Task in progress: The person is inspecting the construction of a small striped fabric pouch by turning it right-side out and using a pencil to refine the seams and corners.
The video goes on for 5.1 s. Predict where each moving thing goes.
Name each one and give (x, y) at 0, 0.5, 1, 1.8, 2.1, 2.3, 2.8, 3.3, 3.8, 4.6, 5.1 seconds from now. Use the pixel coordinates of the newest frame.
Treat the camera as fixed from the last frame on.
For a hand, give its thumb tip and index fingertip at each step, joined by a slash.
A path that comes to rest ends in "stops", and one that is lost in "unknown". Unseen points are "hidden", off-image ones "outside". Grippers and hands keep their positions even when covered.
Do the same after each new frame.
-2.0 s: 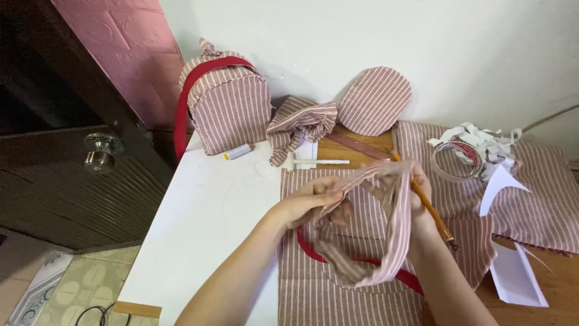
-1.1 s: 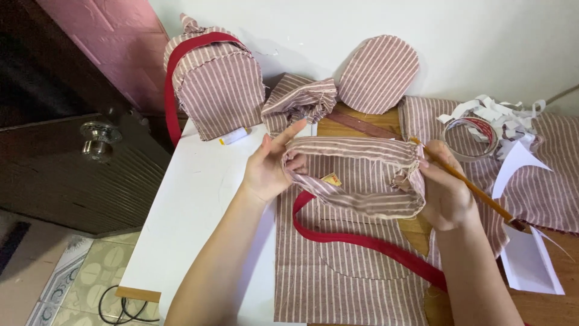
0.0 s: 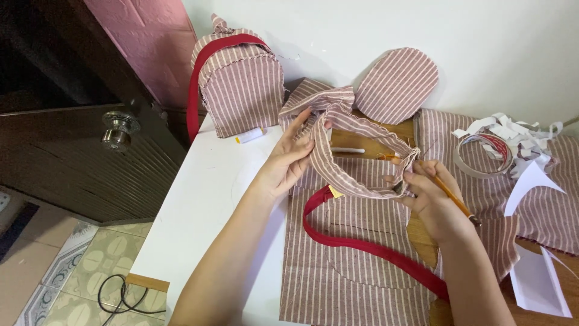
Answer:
striped fabric loop band: (364, 156) (372, 155) (368, 148) (351, 183) (349, 189) (366, 186) (515, 139) (570, 137) outside (423, 152) (395, 150)
oval striped fabric panel: (396, 86) (396, 86) (396, 86) (396, 86) (396, 86) (396, 86) (396, 86) (402, 87) (422, 73) (385, 238) (378, 223)
orange pencil: (447, 191) (449, 198) (449, 194) (439, 204) (429, 209) (454, 207) (557, 211) outside outside (485, 203) (465, 206)
left hand: (311, 145)/(307, 112) (327, 151)/(319, 117) (317, 142)/(314, 121) (323, 148)/(327, 126) (323, 146)/(329, 125) (320, 141)/(332, 130) (389, 101)/(387, 80) (406, 74)/(394, 51) (435, 47)/(427, 42) (394, 204)/(373, 188) (404, 187)/(374, 171)
right hand: (405, 174)/(430, 172) (411, 175)/(437, 172) (416, 162)/(435, 172) (395, 186)/(412, 186) (379, 198)/(408, 189) (391, 184)/(424, 182) (557, 160)/(545, 169) outside outside (458, 167)/(493, 187) (422, 171)/(461, 174)

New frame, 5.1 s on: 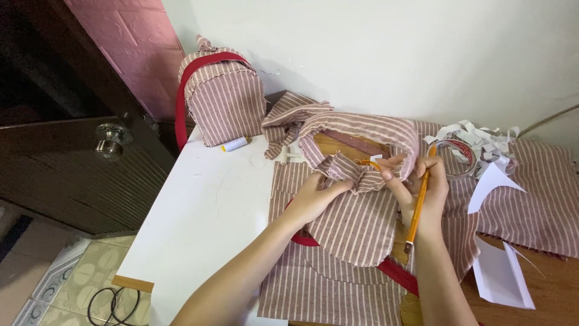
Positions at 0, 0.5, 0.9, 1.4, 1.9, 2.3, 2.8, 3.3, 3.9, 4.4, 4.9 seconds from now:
striped fabric loop band: (360, 151) (374, 167) (373, 203) (386, 181) (455, 172) (454, 171) (420, 176) (434, 191) (400, 175) (379, 153) (382, 175)
oval striped fabric panel: (353, 222) (333, 230) (330, 230) (327, 216) (345, 175) (354, 173) (362, 205) (365, 230) (354, 196) (327, 178) (331, 186)
orange pencil: (421, 199) (463, 202) (446, 210) (479, 201) (527, 207) (510, 210) (496, 211) (516, 217) (472, 203) (456, 201) (457, 201)
left hand: (366, 183)/(346, 173) (340, 199)/(325, 203) (337, 199)/(331, 203) (334, 185)/(335, 167) (324, 166)/(321, 133) (331, 161)/(330, 147) (345, 179)/(352, 168) (357, 203)/(358, 198) (337, 167)/(335, 163) (309, 143)/(314, 144) (318, 152)/(321, 156)
right hand: (383, 169)/(416, 171) (421, 185)/(445, 180) (405, 205)/(422, 189) (438, 179)/(470, 179) (509, 167)/(516, 180) (491, 159)/(487, 165) (474, 155)/(461, 171) (501, 163)/(478, 166) (444, 152)/(429, 166) (414, 197)/(434, 162) (422, 192)/(429, 171)

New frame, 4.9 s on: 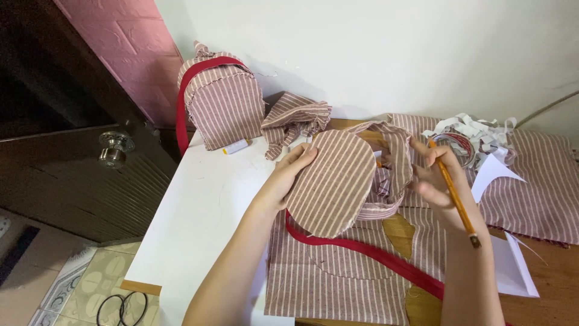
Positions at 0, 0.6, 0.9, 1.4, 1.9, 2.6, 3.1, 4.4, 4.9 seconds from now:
striped fabric loop band: (380, 170) (391, 168) (386, 170) (380, 172) (419, 160) (453, 158) (364, 187) (355, 168) (358, 174)
oval striped fabric panel: (331, 184) (330, 188) (328, 183) (322, 176) (330, 195) (323, 188) (364, 221) (352, 168) (356, 172)
orange pencil: (454, 193) (449, 185) (454, 190) (434, 198) (483, 191) (520, 196) (438, 188) (419, 189) (432, 193)
left hand: (316, 151)/(319, 155) (317, 152)/(316, 159) (312, 149)/(312, 153) (308, 148)/(315, 145) (321, 160)/(328, 156) (313, 157)/(315, 154) (354, 164)/(361, 166) (318, 167)/(313, 130) (333, 173)/(318, 135)
right hand: (420, 185)/(426, 164) (435, 171)/(455, 170) (414, 169)/(435, 167) (395, 207)/(416, 181) (435, 164)/(467, 163) (490, 153)/(511, 165) (397, 163)/(427, 161) (386, 166)/(404, 166) (397, 160)/(403, 166)

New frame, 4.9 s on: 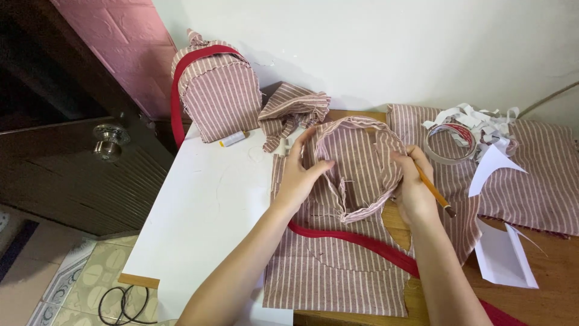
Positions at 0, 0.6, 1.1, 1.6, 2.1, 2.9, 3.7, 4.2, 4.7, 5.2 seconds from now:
striped fabric loop band: (356, 168) (367, 167) (355, 167) (353, 168) (344, 168) (362, 173) (352, 181) (358, 177) (355, 174) (351, 173)
oval striped fabric panel: (355, 165) (364, 168) (355, 167) (351, 167) (343, 169) (359, 152) (355, 164) (357, 174) (354, 176) (349, 175)
orange pencil: (432, 187) (437, 180) (433, 187) (414, 187) (414, 186) (433, 185) (411, 186) (416, 189) (419, 195) (421, 189)
left hand: (331, 167)/(315, 128) (322, 160)/(334, 129) (318, 142)/(312, 122) (315, 147)/(321, 124) (305, 139)/(313, 119) (331, 147)/(320, 126) (327, 157)/(335, 139) (323, 157)/(321, 126) (319, 155)/(322, 135) (308, 151)/(317, 128)
right hand: (396, 153)/(402, 159) (412, 150)/(412, 151) (398, 160)/(407, 161) (392, 160)/(403, 165) (374, 163)/(393, 159) (405, 153)/(418, 161) (392, 152)/(401, 161) (397, 153)/(400, 163) (400, 160)/(406, 166) (399, 168)/(409, 166)

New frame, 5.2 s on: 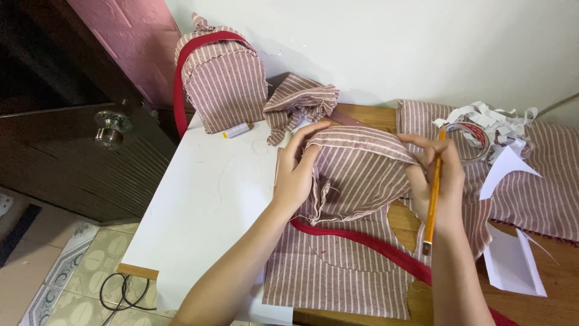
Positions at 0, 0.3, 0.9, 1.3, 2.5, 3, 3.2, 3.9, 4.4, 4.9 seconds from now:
striped fabric loop band: (360, 170) (357, 168) (360, 165) (364, 163) (367, 165) (363, 164) (362, 165) (363, 162) (362, 168) (372, 155)
oval striped fabric panel: (358, 172) (356, 166) (359, 168) (363, 173) (367, 173) (364, 174) (363, 176) (362, 172) (362, 179) (371, 161)
left hand: (316, 146)/(327, 121) (314, 143)/(324, 119) (312, 146)/(326, 123) (320, 150)/(327, 125) (324, 157)/(333, 133) (320, 156)/(331, 130) (313, 164)/(330, 133) (320, 167)/(332, 135) (323, 177)/(337, 149) (337, 164)/(331, 140)
right hand: (411, 166)/(423, 165) (399, 163)/(419, 166) (408, 160)/(423, 169) (413, 160)/(431, 166) (416, 155)/(427, 164) (411, 169)/(434, 166) (411, 178)/(434, 174) (405, 175)/(420, 169) (382, 195)/(394, 172) (393, 177)/(402, 154)

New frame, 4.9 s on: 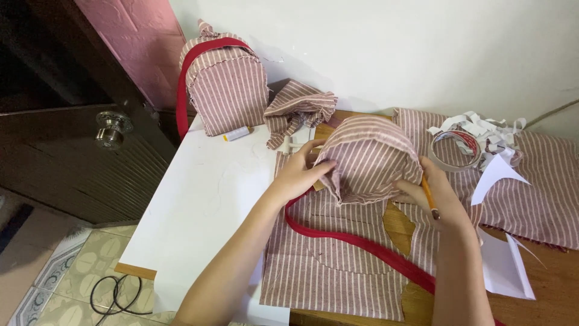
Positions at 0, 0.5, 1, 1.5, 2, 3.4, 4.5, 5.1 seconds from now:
striped fabric loop band: (368, 159) (368, 142) (368, 137) (368, 131) (366, 136) (362, 133) (365, 138) (371, 146)
oval striped fabric panel: (367, 165) (367, 143) (367, 139) (370, 133) (369, 144) (362, 139) (365, 147) (367, 166)
orange pencil: (428, 194) (412, 187) (410, 185) (411, 186) (393, 201) (410, 196) (416, 191) (425, 196)
left hand: (335, 167)/(329, 144) (351, 168)/(327, 134) (328, 169)/(326, 123) (335, 172)/(316, 112) (334, 159)/(312, 131) (322, 154)/(322, 132) (325, 159)/(325, 135) (331, 171)/(328, 141)
right hand: (388, 181)/(397, 159) (377, 173)/(388, 159) (376, 163)/(394, 145) (370, 167)/(387, 144) (370, 172)/(384, 152) (372, 164)/(394, 141) (377, 165)/(397, 149) (384, 163)/(405, 144)

